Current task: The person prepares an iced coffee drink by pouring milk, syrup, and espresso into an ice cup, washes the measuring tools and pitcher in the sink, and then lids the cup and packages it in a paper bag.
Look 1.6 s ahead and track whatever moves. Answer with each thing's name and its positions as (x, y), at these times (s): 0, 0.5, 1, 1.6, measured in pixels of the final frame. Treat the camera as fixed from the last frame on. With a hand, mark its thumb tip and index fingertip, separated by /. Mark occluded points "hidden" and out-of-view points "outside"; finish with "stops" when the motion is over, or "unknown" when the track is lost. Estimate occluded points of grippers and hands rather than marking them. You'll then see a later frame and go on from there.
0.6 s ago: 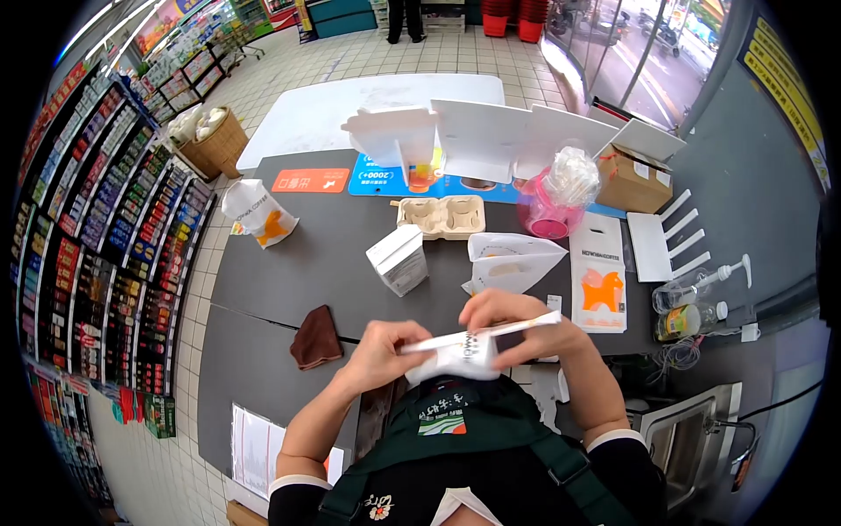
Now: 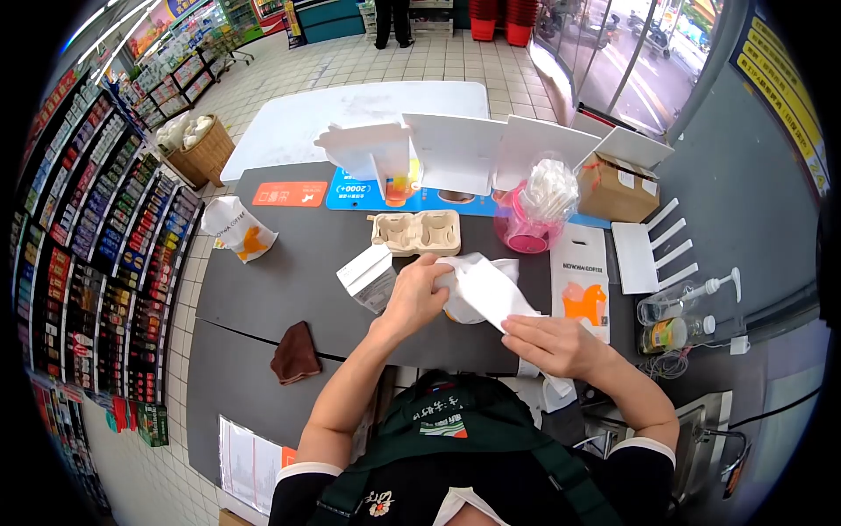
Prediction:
white paper drink bag with wrapped straw: (494, 295) (454, 283) stops
left hand: (444, 289)/(451, 270) (436, 295)/(446, 254) (437, 292)/(448, 249) (433, 287)/(441, 256)
right hand: (527, 341)/(516, 334) (466, 293)/(452, 297) (461, 286)/(454, 283) (470, 288)/(479, 282)

